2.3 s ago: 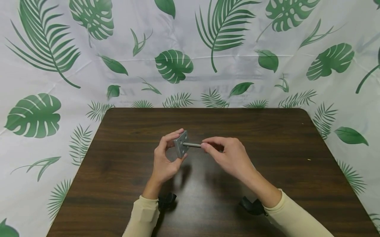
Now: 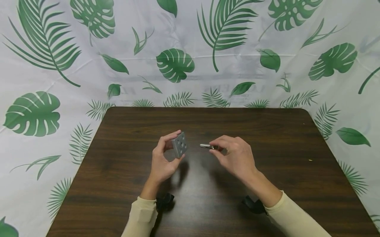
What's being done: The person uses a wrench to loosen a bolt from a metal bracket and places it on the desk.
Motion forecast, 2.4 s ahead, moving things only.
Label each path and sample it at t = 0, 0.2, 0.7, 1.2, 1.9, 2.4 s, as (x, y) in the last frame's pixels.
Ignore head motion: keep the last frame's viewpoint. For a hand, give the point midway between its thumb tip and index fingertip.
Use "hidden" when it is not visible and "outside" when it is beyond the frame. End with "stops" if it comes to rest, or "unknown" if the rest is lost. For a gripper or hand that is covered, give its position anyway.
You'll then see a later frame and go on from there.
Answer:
gray square metal bracket: (180, 145) (180, 147) (183, 156) (186, 157) stops
silver hex bolt: (208, 146) (213, 147) (215, 150) (214, 153) stops
left hand: (182, 145) (183, 148) (186, 156) (188, 158) stops
right hand: (211, 148) (215, 148) (217, 149) (217, 153) (218, 161) (217, 161)

